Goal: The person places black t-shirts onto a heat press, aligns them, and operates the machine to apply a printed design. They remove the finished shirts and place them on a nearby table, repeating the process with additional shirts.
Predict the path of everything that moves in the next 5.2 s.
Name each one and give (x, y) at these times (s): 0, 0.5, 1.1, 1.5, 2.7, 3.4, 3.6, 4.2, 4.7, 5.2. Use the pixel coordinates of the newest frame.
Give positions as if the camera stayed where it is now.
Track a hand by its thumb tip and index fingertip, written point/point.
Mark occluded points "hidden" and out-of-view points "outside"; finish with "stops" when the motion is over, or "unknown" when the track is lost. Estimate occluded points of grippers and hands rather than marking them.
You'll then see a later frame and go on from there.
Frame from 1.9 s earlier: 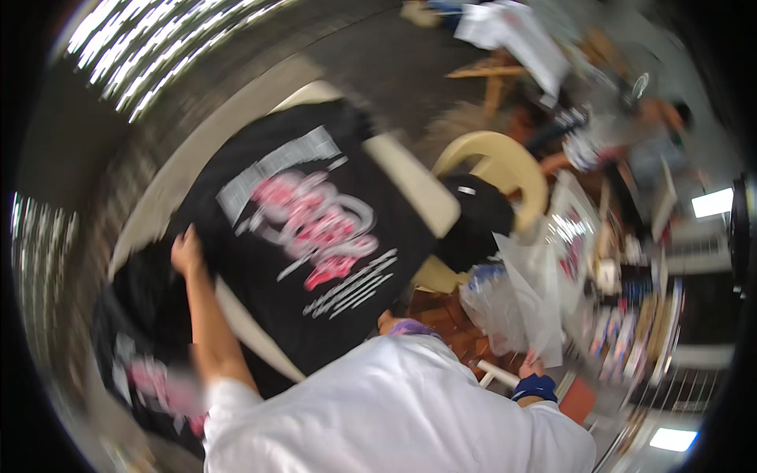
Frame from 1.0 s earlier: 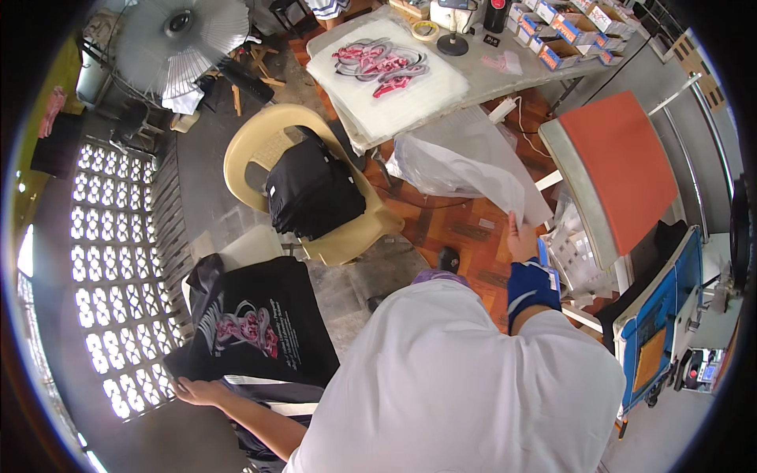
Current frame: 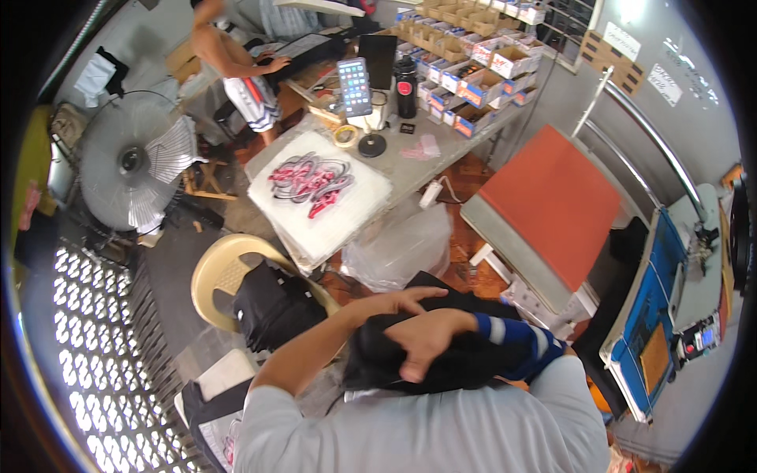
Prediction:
black t-shirt with pink print: (420, 349) (494, 324) (525, 244) (570, 180) (553, 211) stops
small transfer film strip: hidden hidden (579, 291) (606, 196) (603, 183) (605, 189) (525, 211) hidden hidden (408, 266)
sliding heat press head with blue plate: (668, 302) (668, 302) (668, 302) (668, 302) (668, 302) (668, 302) (668, 302) (678, 307) (650, 240) (610, 204)
left hand: (409, 331)/(436, 317) (433, 308)/(441, 292) (446, 165)/(450, 150) (538, 74)/(532, 71) (466, 194)/(466, 202) (475, 192)/(475, 182) (520, 208)/(520, 207) (418, 243)/(413, 231) (380, 285)/(380, 286) (411, 268)/(413, 264)
right hand: (400, 389)/(397, 367) (557, 369)/(561, 355) (636, 350)/(639, 337) (664, 211)/(666, 211) (603, 199)/(602, 194) (614, 194)/(614, 191) (551, 210)/(556, 203) (672, 356)/(678, 364) (652, 280)/(687, 294) (602, 205)/(655, 192)

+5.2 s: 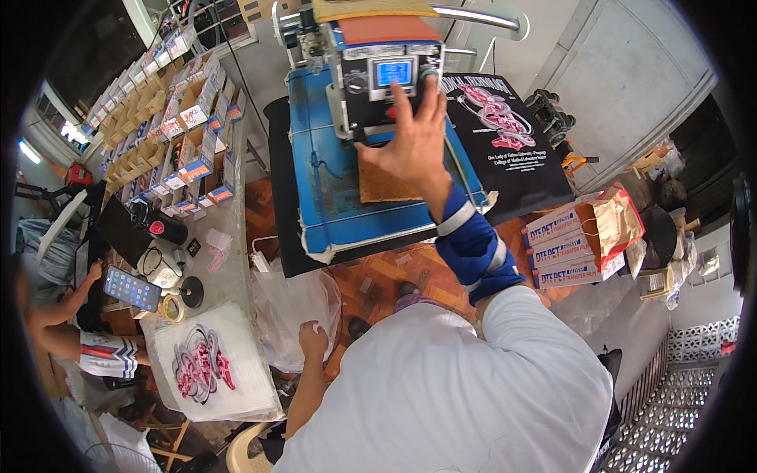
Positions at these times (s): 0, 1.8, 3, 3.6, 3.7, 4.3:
black t-shirt with pink print: (503, 142) outside (582, 434) hidden hidden hidden
sliding heat press head with blue plate: (373, 124) (357, 144) (357, 144) (357, 144) (356, 147) (357, 128)

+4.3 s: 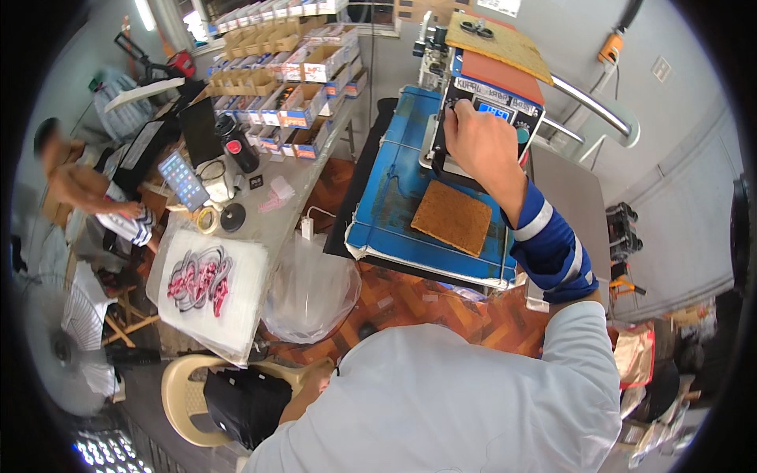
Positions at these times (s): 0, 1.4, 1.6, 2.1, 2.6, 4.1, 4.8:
black t-shirt with pink print: (352, 203) (367, 152) (295, 124) (383, 269) (516, 347) (660, 175) (579, 233)
sliding heat press head with blue plate: (455, 160) (526, 157) (538, 152) (526, 165) (500, 150) stops
left hand: (332, 367)/(331, 368) (300, 140)/(302, 138) (207, 96)/(207, 93) (408, 239)/(415, 222) (547, 387)/(537, 361) (617, 17)/(607, 7) (542, 282)/(545, 271)
right hand: (449, 115)/(462, 117) (525, 195)/(542, 198) (537, 200)/(552, 203) (504, 198)/(528, 191) (569, 374)/(562, 381) (712, 144)/(710, 144) (625, 310)/(625, 304)

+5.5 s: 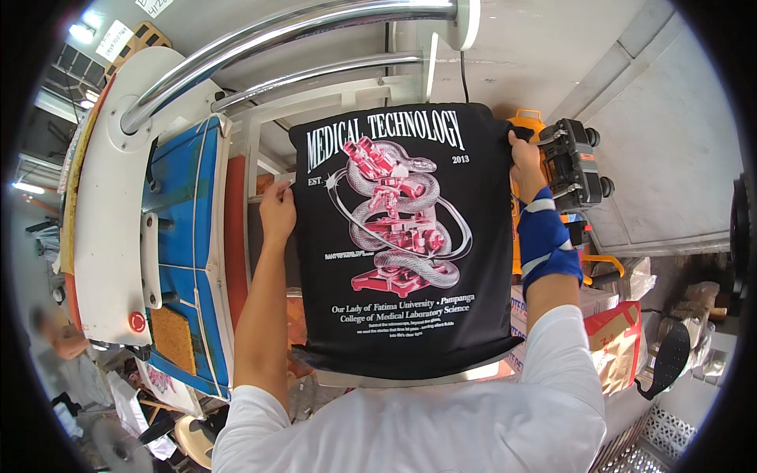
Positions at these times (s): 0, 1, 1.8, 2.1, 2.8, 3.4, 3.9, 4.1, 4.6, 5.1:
black t-shirt with pink print: (400, 236) (404, 243) (394, 251) (386, 247) (399, 240) (393, 245) (382, 279) (254, 303) stops
sliding heat press head with blue plate: (154, 242) (154, 242) (154, 242) (154, 242) (154, 242) (154, 242) (154, 242) (154, 242) (155, 261) (164, 260)
left hand: (290, 189)/(288, 180) (315, 329)/(317, 319) (325, 344)/(310, 327) (303, 359)/(288, 345) (301, 124)/(294, 130) (349, 153)/(343, 130) (352, 384)/(351, 364) (314, 418)/(316, 412) (148, 320)/(136, 308) (171, 308)/(154, 289)
right hand: (508, 130)/(511, 134) (513, 304)/(506, 305) (417, 228)/(431, 204) (367, 138)/(385, 113) (478, 108)/(479, 113) (386, 129)/(398, 112) (462, 246)/(485, 226) (410, 337)/(429, 314) (399, 387)/(414, 373) (478, 394)/(482, 389)

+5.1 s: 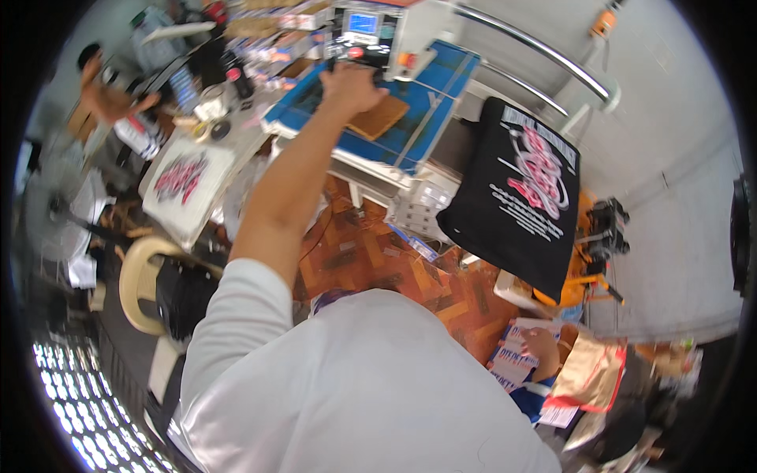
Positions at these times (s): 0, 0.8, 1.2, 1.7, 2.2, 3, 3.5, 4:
plain black t-shirt: (183, 298) (183, 298) (183, 298) (189, 290) (187, 289) (140, 270) (254, 263) (282, 268)
sliding heat press head with blue plate: (373, 77) (495, 116) (559, 138) (566, 152) (562, 159) (535, 161) stops
left hand: (393, 92)/(381, 74) (331, 248)/(339, 244) (184, 269)/(173, 266) (190, 292)/(182, 292) (193, 288)/(190, 285) (121, 283)/(120, 277) (217, 295)/(222, 293) (297, 292)/(282, 274)
right hand: (527, 329)/(526, 331) (518, 101)/(564, 112) (599, 146)/(623, 166) (627, 175)/(645, 194) (630, 183)/(645, 195) (265, 262)/(268, 262) (274, 251)/(273, 239) (291, 260)/(293, 255)

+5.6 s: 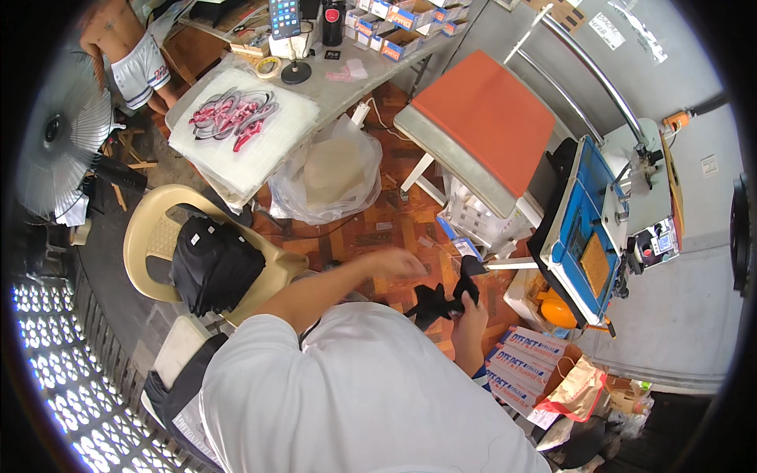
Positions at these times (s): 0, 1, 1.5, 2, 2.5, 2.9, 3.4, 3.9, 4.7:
plain black t-shirt: (444, 302) (436, 230) (505, 221) (619, 247) (554, 307) (494, 289) (628, 271) (414, 277) (490, 91)
left hand: (415, 271)/(415, 269) (379, 187)/(385, 176) (458, 100)/(467, 92) outside unknown
right hand: (466, 293)/(461, 294) (468, 281)/(470, 267) (557, 331)/(568, 325) (701, 341)/(701, 336) (694, 359)/(702, 352) (678, 295)/(684, 283) (656, 405)/(674, 397) (527, 310)/(530, 305) (610, 201)/(612, 208)

